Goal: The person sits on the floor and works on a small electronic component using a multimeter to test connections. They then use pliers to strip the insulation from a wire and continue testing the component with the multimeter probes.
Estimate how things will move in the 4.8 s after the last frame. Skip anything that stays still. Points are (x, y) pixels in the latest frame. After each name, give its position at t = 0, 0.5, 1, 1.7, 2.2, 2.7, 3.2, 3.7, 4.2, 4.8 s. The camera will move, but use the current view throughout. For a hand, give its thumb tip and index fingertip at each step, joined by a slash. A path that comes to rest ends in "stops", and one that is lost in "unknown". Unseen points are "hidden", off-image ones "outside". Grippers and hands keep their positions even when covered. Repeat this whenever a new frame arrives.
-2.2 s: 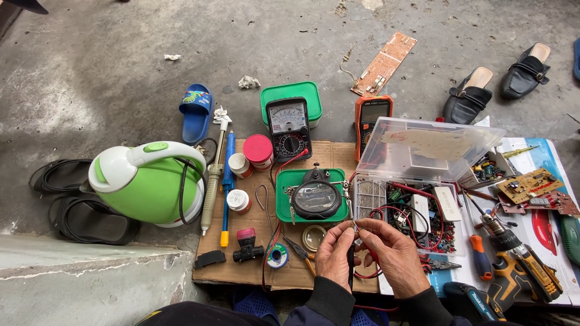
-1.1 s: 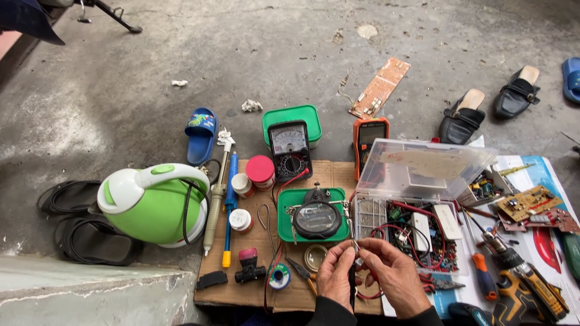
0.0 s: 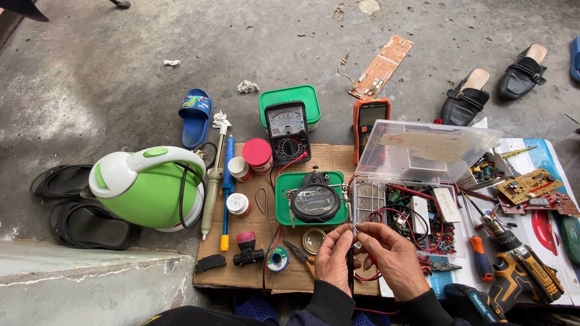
black multimeter probe: (350, 259) (357, 268) (396, 265) (462, 259) (381, 248) (382, 252) (381, 254) (381, 257) stops
red multimeter probe: (372, 259) (373, 275) (373, 278) (353, 262) (354, 272) (359, 266) stops
left hand: (348, 234)/(350, 228) (346, 241)/(348, 236) (366, 255)/(363, 240) (356, 269)/(355, 253) (354, 241)/(355, 234) (357, 236)/(357, 228) stops
right hand: (361, 236)/(355, 231) (361, 249)/(355, 245) (371, 254)/(368, 251) (460, 235)/(482, 225) (377, 230)/(370, 219) (375, 231)/(366, 220) (373, 233)/(365, 223) (372, 237)/(363, 227) (370, 238)/(361, 229) (367, 239)/(360, 229)

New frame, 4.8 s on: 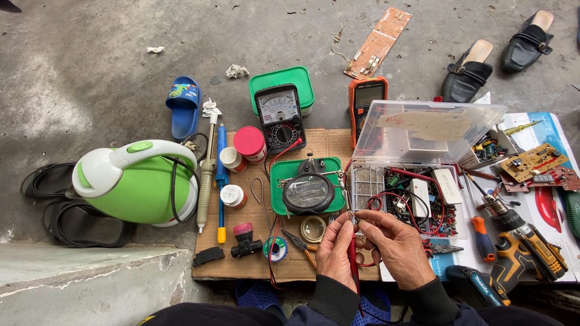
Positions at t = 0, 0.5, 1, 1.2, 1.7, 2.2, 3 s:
red multimeter probe: (352, 254) (352, 252) (350, 250) (349, 248) (351, 250) (351, 251) (339, 249)
left hand: (348, 224)/(349, 216) (348, 222)/(349, 215) (347, 220)/(347, 213) (346, 220)/(347, 213) (346, 222)/(348, 215) (346, 222)/(348, 214) (343, 213)/(346, 209)
right hand: (362, 226)/(355, 216) (360, 225)/(353, 216) (359, 223)/(353, 213) (358, 223)/(352, 214) (358, 223)/(352, 214) (359, 223)/(352, 215) (341, 190)/(349, 204)

